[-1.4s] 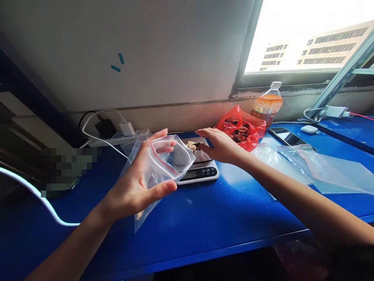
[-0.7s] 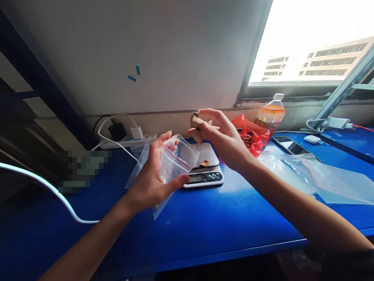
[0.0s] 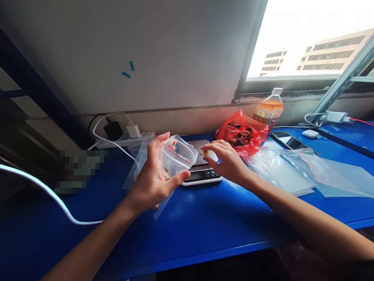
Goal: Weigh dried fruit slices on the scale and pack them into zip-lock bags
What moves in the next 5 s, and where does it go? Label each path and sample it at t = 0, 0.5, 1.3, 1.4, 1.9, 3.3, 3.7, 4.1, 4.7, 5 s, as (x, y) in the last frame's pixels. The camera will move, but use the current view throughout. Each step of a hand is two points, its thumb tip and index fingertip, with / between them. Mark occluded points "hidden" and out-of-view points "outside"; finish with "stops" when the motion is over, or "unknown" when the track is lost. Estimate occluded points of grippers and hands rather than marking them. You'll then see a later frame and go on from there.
clear zip-lock bag: (171, 166) (174, 166) (194, 199) (197, 212) (198, 213) (157, 152) stops
bunch of dried fruit slices: (164, 175) (181, 189) (211, 215) (215, 223) (218, 225) (172, 163) stops
small tan dried fruit slice: (206, 155) (203, 169) (197, 199) (200, 206) (204, 208) (159, 156) (159, 156) (159, 156) hidden hidden
dark curled dried fruit slice: hidden hidden hidden hidden hidden hidden hidden (241, 129) (208, 153) (203, 156)
left hand: (189, 170)/(169, 135) (192, 173)/(165, 135) (182, 159)/(173, 154) (187, 165)/(179, 160) (191, 169)/(191, 173) (137, 140)/(127, 130) (150, 149)/(148, 140) (153, 152)/(153, 147) (160, 173)/(163, 155) (161, 171)/(163, 154)
right hand: (205, 155)/(201, 151) (192, 163)/(192, 166) (199, 161)/(194, 151) (194, 168)/(186, 159) (198, 171)/(190, 162) (234, 140)/(237, 142) (234, 139)/(235, 139) (240, 130)/(242, 132) (210, 151)/(211, 155) (224, 136)/(214, 129)

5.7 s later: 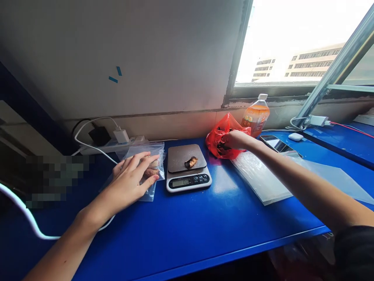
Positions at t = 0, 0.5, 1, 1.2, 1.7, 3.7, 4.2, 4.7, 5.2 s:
brown and cream dried fruit slice: hidden hidden (234, 138) (214, 152) (183, 152) stops
long dried fruit slice: hidden hidden hidden hidden hidden hidden (245, 137) (232, 154) (191, 147)
left hand: (155, 172)/(159, 157) (155, 174)/(159, 159) (157, 174)/(160, 159) (158, 177)/(161, 160) (158, 184)/(163, 166) (155, 189)/(160, 167) (155, 190)/(162, 169) (156, 192)/(161, 169) (157, 193)/(162, 170)
right hand: (229, 143)/(227, 144) (226, 144)/(225, 146) (238, 136)/(234, 140) (223, 147)/(218, 155) (189, 146)/(186, 150) (215, 133)/(216, 130) (246, 135)/(250, 134) (247, 153)/(247, 154) (197, 144)/(200, 143)

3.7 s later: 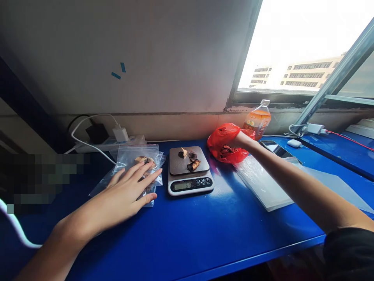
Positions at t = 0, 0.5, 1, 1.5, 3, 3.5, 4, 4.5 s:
clear zip-lock bag: hidden hidden hidden hidden (266, 179) (266, 179) (263, 179) (241, 205)
long dried fruit slice: hidden (247, 141) (236, 158) (192, 150) (194, 156) stops
left hand: (155, 192)/(161, 169) (155, 194)/(163, 172) (156, 196)/(162, 171) (157, 197)/(162, 172) (163, 191)/(166, 175) (160, 193)/(166, 175) (159, 198)/(165, 179) (161, 191)/(181, 180)
right hand: (217, 136)/(217, 133) (248, 140)/(252, 139) (252, 158)/(252, 159) (200, 146)/(203, 145) (260, 155)/(255, 153) (252, 157)/(246, 155) (253, 160)/(248, 158) (231, 167)/(233, 170)

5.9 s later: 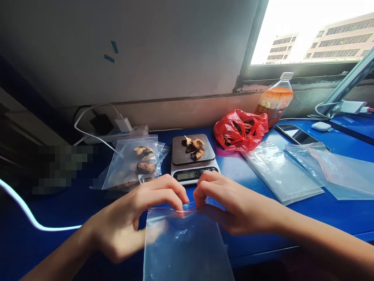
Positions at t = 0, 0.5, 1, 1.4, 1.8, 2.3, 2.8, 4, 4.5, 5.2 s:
clear zip-lock bag: (186, 246) (184, 238) (170, 181) (155, 178) (154, 177) (151, 176) (149, 173) (147, 174) (148, 174) (145, 173)
dark curled dried fruit slice: (198, 155) (198, 155) (198, 155) (198, 157) (199, 159) (195, 152) (191, 147) (190, 152) (187, 156) (183, 149)
brown and cream dried fruit slice: (186, 141) (186, 141) (186, 141) (186, 141) (186, 141) (183, 146) (190, 143) (192, 149) (187, 153) (183, 149)
long dried fruit slice: (196, 144) (196, 144) (196, 144) (196, 144) (196, 144) (195, 143) (195, 142) (195, 146) (188, 153) (177, 153)
left hand: (166, 224)/(180, 224) (169, 200)/(155, 208) (187, 203)/(169, 152) (183, 195)/(170, 150) (180, 191)/(171, 151) (178, 179)/(167, 150) (176, 180)/(168, 153) (173, 176)/(167, 153) (173, 177)/(168, 154) (171, 173)/(163, 149)
right hand: (203, 209)/(199, 211) (201, 199)/(206, 202) (187, 188)/(195, 193) (194, 161)/(192, 162) (199, 163)/(199, 158) (184, 151)/(174, 145) (195, 149)/(187, 149) (196, 157)/(194, 154) (193, 156)/(182, 151) (187, 153)/(178, 147)

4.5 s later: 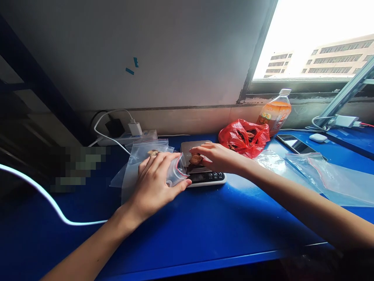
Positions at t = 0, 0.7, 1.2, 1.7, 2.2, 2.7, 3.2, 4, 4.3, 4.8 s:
clear zip-lock bag: (166, 173) (164, 172) (164, 171) (179, 178) (196, 185) (193, 193) (206, 211) (191, 174) (192, 158) (192, 160)
dark curled dried fruit slice: (196, 159) (194, 153) (196, 164) (199, 178) (202, 197) (198, 214) (214, 229) (202, 191) (204, 174) (203, 179)
brown and cream dried fruit slice: (195, 157) (192, 153) hidden hidden hidden (186, 221) (197, 235) (193, 195) (197, 176) (196, 185)
long dried fruit slice: (198, 157) (190, 156) (183, 170) (186, 179) (191, 191) (196, 206) (206, 222) (205, 198) (210, 178) (211, 182)
left hand: (185, 178)/(181, 157) (184, 174)/(177, 152) (188, 174)/(177, 149) unknown
right hand: (202, 160)/(191, 155) (198, 157)/(190, 151) (190, 170)/(176, 171) (216, 161)/(218, 163) (221, 158)/(236, 164) (221, 156)/(228, 174) (218, 161)/(220, 167) (228, 154)/(228, 152) (224, 163)/(227, 165) (212, 169)/(212, 171)

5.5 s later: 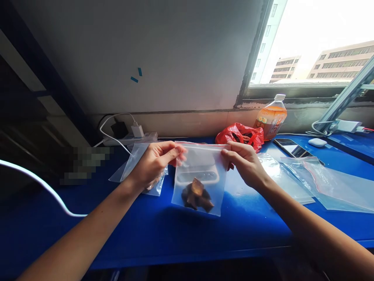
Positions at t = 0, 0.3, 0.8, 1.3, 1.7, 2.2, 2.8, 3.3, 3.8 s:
clear zip-lock bag: (200, 178) (197, 182) (210, 199) (215, 214) (199, 204) (195, 184) (148, 155) stops
dark curled dried fruit slice: (198, 194) (193, 200) (214, 214) (225, 228) (202, 223) (194, 203) hidden hidden hidden
brown and cream dried fruit slice: (189, 196) (182, 205) (184, 213) (187, 222) (189, 231) (183, 210) hidden hidden hidden
long dried fruit slice: (205, 202) (200, 210) (203, 216) (206, 223) (209, 230) (202, 208) hidden hidden hidden
left hand: (187, 148)/(187, 155) (181, 149)/(186, 156) (199, 175)/(205, 176) (199, 176)/(192, 189) (186, 165)/(184, 178) (164, 150)/(168, 160) (133, 130)/(120, 114) (197, 164)/(194, 168) (158, 162)/(166, 159)
right hand: (220, 150)/(227, 163) (220, 158)/(229, 170) (209, 172)/(200, 164) (207, 176)/(200, 174) (213, 168)/(211, 163) (228, 151)/(227, 150) (208, 165)/(218, 167) (194, 180)/(191, 174) (234, 139)/(233, 143)

